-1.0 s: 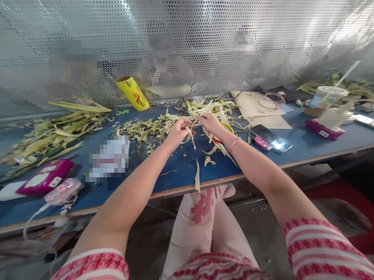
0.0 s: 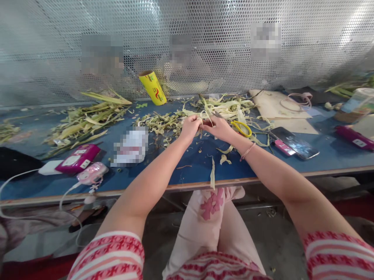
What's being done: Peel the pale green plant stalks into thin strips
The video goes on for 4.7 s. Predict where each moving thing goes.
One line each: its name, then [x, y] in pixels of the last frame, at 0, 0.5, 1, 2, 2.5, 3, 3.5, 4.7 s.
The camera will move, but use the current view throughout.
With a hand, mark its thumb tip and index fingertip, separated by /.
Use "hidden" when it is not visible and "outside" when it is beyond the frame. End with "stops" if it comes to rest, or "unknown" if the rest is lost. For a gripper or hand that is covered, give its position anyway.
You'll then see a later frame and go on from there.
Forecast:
pale green plant stalk: [205, 118] [207, 117] [207, 117] [204, 126] [213, 121] [214, 119] [213, 119] [208, 122]
left hand: [201, 123]/[200, 124] [200, 122]/[200, 120] [202, 116]/[200, 119] [205, 117]/[204, 119] [211, 124]/[211, 126] [212, 120]/[211, 122] [215, 122]/[211, 125] [205, 117]/[202, 120]
right hand: [201, 126]/[208, 128] [207, 115]/[212, 118] [210, 118]/[214, 120] [204, 129]/[199, 131] [210, 112]/[210, 119] [209, 118]/[210, 117] [208, 112]/[218, 116] [207, 123]/[216, 127]

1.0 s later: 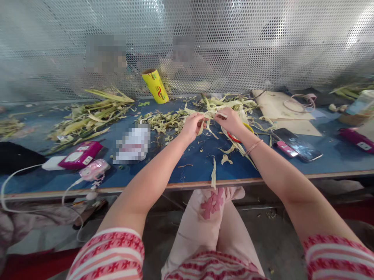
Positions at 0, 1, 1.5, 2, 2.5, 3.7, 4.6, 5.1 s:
pale green plant stalk: [209, 117] [206, 126] [215, 121] [216, 118] [216, 118] [210, 121] [209, 120] [210, 123]
left hand: [204, 116]/[202, 119] [207, 116]/[206, 118] [213, 123]/[213, 126] [214, 119]/[213, 121] [217, 121]/[213, 125] [207, 117]/[204, 120] [215, 132]/[214, 133] [218, 122]/[217, 129]
right hand: [212, 117]/[216, 120] [206, 128]/[201, 130] [212, 111]/[212, 119] [212, 117]/[212, 116] [210, 111]/[220, 115] [209, 123]/[218, 126] [209, 121]/[211, 124] [213, 114]/[215, 119]

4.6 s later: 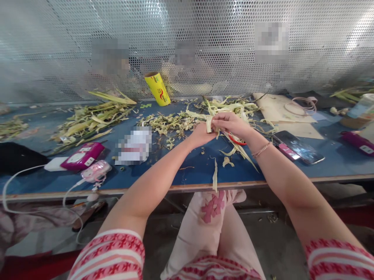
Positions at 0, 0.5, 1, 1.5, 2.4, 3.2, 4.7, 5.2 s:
left hand: [216, 134]/[215, 135] [219, 124]/[218, 131] [219, 121]/[216, 129] [222, 124]/[215, 134] [215, 119]/[211, 129] [222, 127]/[214, 134] [216, 128]/[214, 125] [220, 127]/[213, 126]
right hand: [211, 123]/[212, 126] [215, 117]/[217, 122] [217, 119]/[216, 125] [217, 122]/[215, 125] [213, 115]/[223, 126] [218, 110]/[219, 113] [215, 117]/[218, 114] [214, 118]/[219, 113]

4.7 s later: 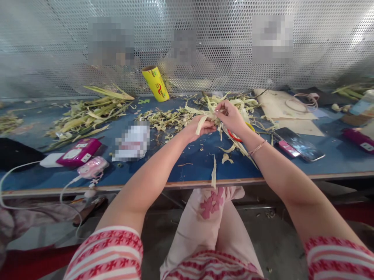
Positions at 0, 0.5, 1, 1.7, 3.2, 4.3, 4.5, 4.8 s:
left hand: [215, 124]/[213, 121] [219, 124]/[212, 122] [219, 124]/[214, 121] [216, 122]/[215, 122] [217, 117]/[210, 114] [215, 111]/[213, 116] [207, 104]/[215, 115] [204, 103]/[210, 115]
right hand: [215, 113]/[217, 110] [214, 113]/[218, 108] [214, 116]/[213, 113] [215, 119]/[216, 113] [218, 107]/[214, 108] [219, 100]/[219, 105] [215, 103]/[216, 108] [209, 108]/[212, 113]

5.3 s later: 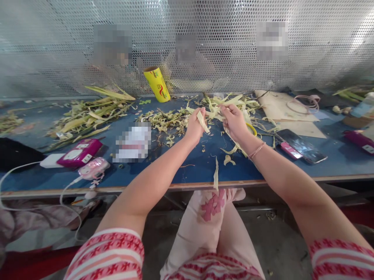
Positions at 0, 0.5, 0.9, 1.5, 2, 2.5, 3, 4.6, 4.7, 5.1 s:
left hand: [206, 103]/[206, 115] [209, 105]/[210, 117] [212, 106]/[210, 116] [207, 106]/[205, 117] [210, 109]/[207, 118] [211, 108]/[206, 117] [204, 105]/[202, 114] [206, 113]/[207, 113] [205, 113]/[205, 114] [207, 120]/[205, 123]
right hand: [219, 104]/[220, 109] [217, 104]/[218, 111] [212, 108]/[219, 116] [211, 109]/[219, 115] [215, 107]/[220, 112] [217, 106]/[223, 111] [215, 105]/[223, 110] [215, 115]/[226, 118] [215, 115]/[225, 117] [213, 110]/[217, 119]

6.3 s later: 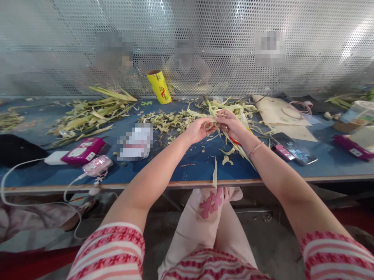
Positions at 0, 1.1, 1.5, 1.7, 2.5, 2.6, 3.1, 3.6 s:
left hand: [212, 118]/[210, 121] [209, 118]/[209, 117] [212, 121]/[210, 121] [213, 124]/[213, 125] [214, 123]/[211, 125] [213, 123]/[211, 126] [212, 122]/[209, 125] [213, 126]/[210, 129]
right hand: [214, 120]/[219, 116] [212, 125]/[209, 122] [213, 121]/[211, 122] [214, 119]/[217, 122] [215, 118]/[218, 125] [215, 120]/[219, 126] [217, 121]/[217, 122] [219, 114]/[216, 116]

